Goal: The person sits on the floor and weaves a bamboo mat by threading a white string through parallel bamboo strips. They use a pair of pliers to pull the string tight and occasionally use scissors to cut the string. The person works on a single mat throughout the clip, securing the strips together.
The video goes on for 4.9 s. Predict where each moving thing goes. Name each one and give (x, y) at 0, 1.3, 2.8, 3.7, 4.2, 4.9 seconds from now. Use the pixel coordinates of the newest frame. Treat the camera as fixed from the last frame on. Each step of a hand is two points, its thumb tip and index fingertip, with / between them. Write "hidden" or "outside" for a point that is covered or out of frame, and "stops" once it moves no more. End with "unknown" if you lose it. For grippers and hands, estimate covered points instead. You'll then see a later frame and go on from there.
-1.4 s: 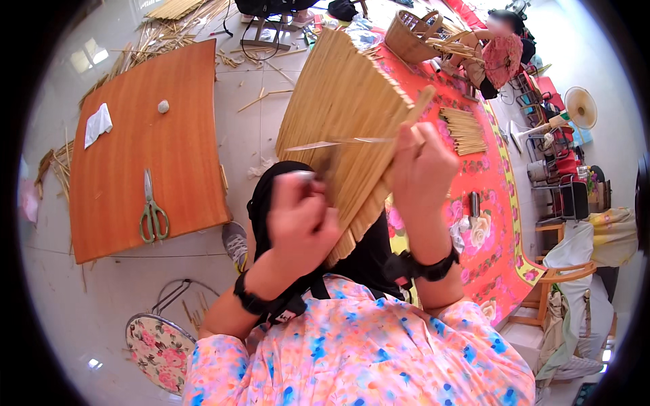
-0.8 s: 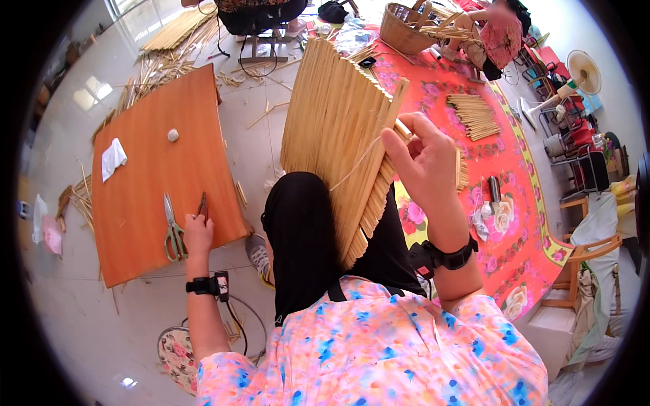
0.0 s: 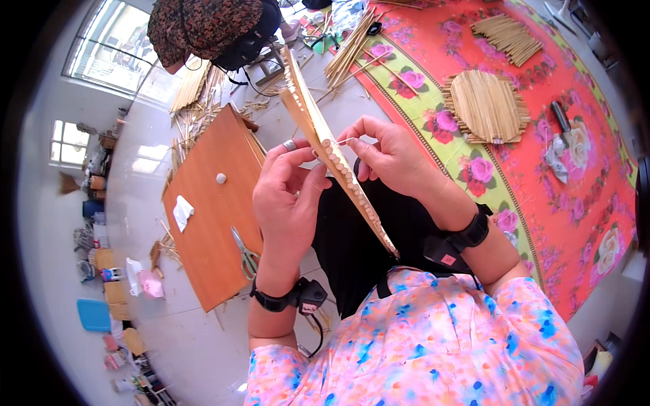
bamboo strip mat: (327, 147) (328, 148) (318, 144) (333, 127) (333, 127) (322, 127)
white string: (340, 143) (383, 174) (284, 219) (332, 142) (286, 184) (257, 238)
left hand: (317, 168)/(312, 150) (290, 152)/(288, 152) (215, 224)/(215, 212) (248, 204)/(244, 191) (252, 206)/(253, 209) (219, 262)/(215, 255)
right hand: (349, 140)/(348, 143) (372, 138)/(373, 132) (350, 162)/(337, 141) (358, 119)/(356, 126) (354, 118)/(347, 120) (348, 168)/(340, 155)

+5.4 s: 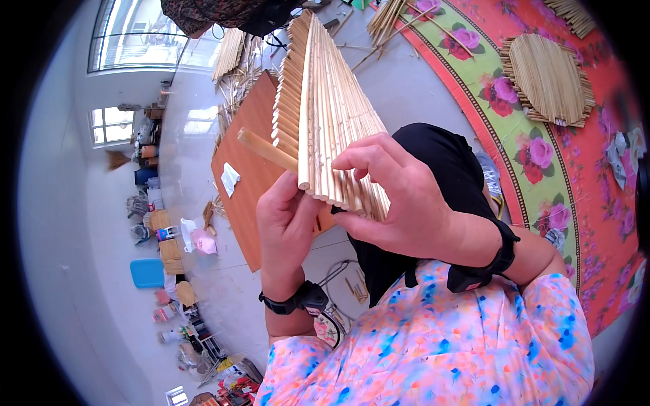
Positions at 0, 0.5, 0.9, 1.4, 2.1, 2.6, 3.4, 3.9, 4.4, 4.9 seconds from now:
bamboo strip mat: (327, 117) (327, 118) (320, 122) (317, 126) (324, 163) (344, 143) (356, 116) (338, 138) (334, 152) (300, 120)
white string: (289, 209) (279, 199) (280, 208) (293, 198) (313, 182) (356, 166) (414, 146) (383, 153) (294, 183) (313, 126)
left hand: (318, 188)/(322, 174) (248, 202)/(268, 216) (237, 206)/(265, 217) (247, 214)/(282, 215) (216, 214)/(219, 210) (255, 216)/(255, 217) (276, 208)/(279, 212) (265, 193)/(268, 195) (254, 195)/(262, 197) (310, 134)/(305, 126)
right hand: (346, 209)/(343, 166) (333, 204)/(334, 164) (340, 200)/(328, 166) (339, 194)/(331, 160) (361, 171)/(354, 137) (395, 154)/(413, 108) (428, 180)/(449, 141) (385, 188)/(403, 153) (361, 128)/(370, 91) (357, 153)/(368, 113)

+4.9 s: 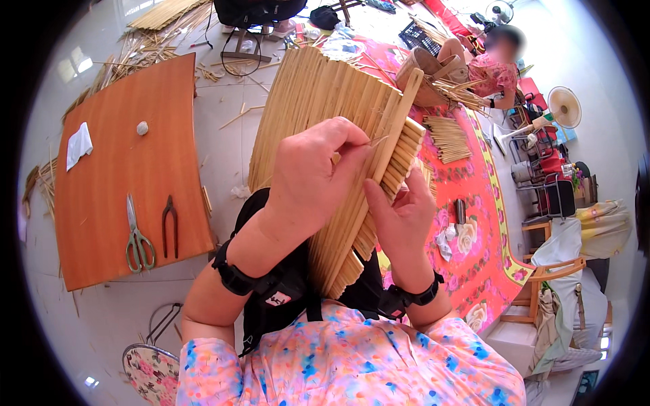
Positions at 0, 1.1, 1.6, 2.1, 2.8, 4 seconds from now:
bamboo strip mat: (330, 127) (324, 125) (333, 141) (333, 134) (331, 126) (336, 112)
white string: (374, 144) (357, 159) (336, 144) (361, 146) (362, 141) (368, 137)
left hand: (359, 146)/(361, 138) (353, 144)/(363, 142) (292, 146)/(292, 139) (316, 161)/(331, 147) (317, 156)/(332, 141) (311, 148)/(332, 134)

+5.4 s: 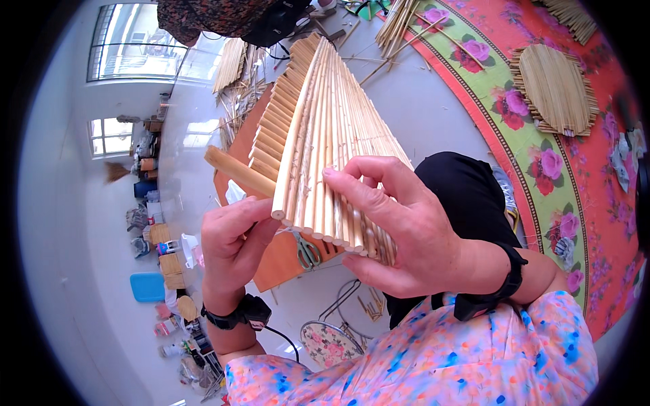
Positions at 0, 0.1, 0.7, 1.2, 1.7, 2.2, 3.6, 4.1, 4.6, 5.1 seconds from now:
bamboo strip mat: (325, 147) (323, 147) (323, 146) (321, 148) (318, 150) (316, 152) (324, 152) (228, 223) (272, 225) (461, 82)
left hand: (274, 219)/(280, 207) (272, 219)/(279, 208) (282, 218)/(284, 209) (288, 215)/(285, 207) (291, 216)/(284, 211) (284, 218)/(277, 211) (227, 132)/(226, 110) (158, 255)/(147, 211) (285, 304)/(256, 263) (411, 275)/(387, 227)
right hand: (358, 251)/(332, 174) (358, 253)/(328, 179) (361, 250)/(325, 182) (366, 249)/(326, 181) (364, 248)/(322, 186) (362, 246)/(318, 189) (380, 241)/(358, 186) (333, 244)/(268, 237) (326, 256)/(341, 208) (479, 81)/(478, 75)

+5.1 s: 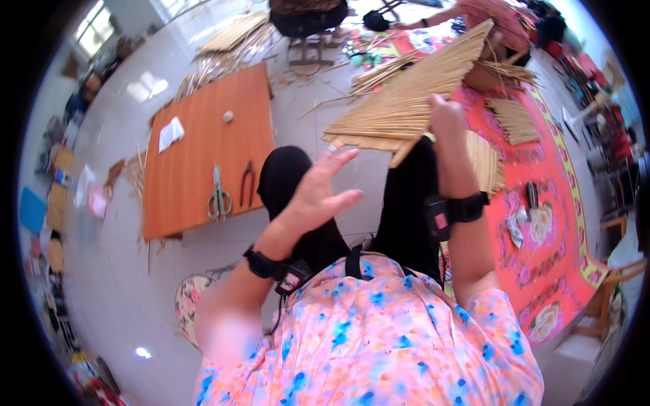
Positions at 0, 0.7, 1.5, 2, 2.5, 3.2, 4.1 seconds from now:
bamboo strip mat: (416, 101) (399, 122) (373, 121) (369, 110) (359, 112) (365, 119) (354, 106)
dark red pliers: (248, 182) (258, 171) (376, 166) (393, 153) (389, 154) (252, 172) hidden
white string: (391, 192) (391, 192) (391, 192) (391, 192) (391, 192) (391, 192) (369, 138)
left hand: (354, 186)/(348, 144) (261, 188)/(250, 183) (364, 192)/(355, 195) (386, 181)/(375, 183) (386, 176)/(377, 178) (258, 182)/(252, 180) (359, 135)/(357, 132)
right hand: (427, 103)/(427, 103) (417, 110)/(417, 116) (385, 101)/(394, 109) (375, 100)/(390, 106) (376, 104)/(399, 109) (388, 102)/(403, 111) (383, 130)/(375, 133)

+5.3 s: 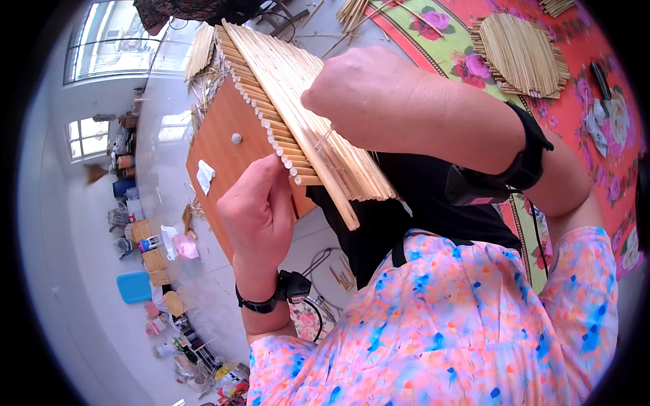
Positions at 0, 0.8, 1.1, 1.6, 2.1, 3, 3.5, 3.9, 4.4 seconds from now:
bamboo strip mat: (300, 117) (299, 113) (299, 113) (299, 113) (299, 113) (305, 120) (305, 180) (306, 187) (312, 178)
white string: (323, 139) (301, 167) (316, 155) (263, 173) (237, 192) (243, 202) (249, 213) (244, 215) (265, 191)
left hand: (275, 173)/(281, 163) (200, 212)/(196, 200) (299, 168)/(296, 149) (218, 190)/(219, 193) (208, 201)/(198, 194) (265, 206)/(279, 194) (236, 199)/(250, 217) (235, 204)/(246, 212) (247, 179)/(255, 187)
right hand: (343, 111)/(338, 105) (380, 114)/(373, 104) (413, 47)/outside (373, 114)/(359, 94) (385, 86)/(368, 64) (307, 130)/(271, 140) (297, 140)/(263, 144) (295, 147)/(261, 146) (302, 137)/(258, 128)

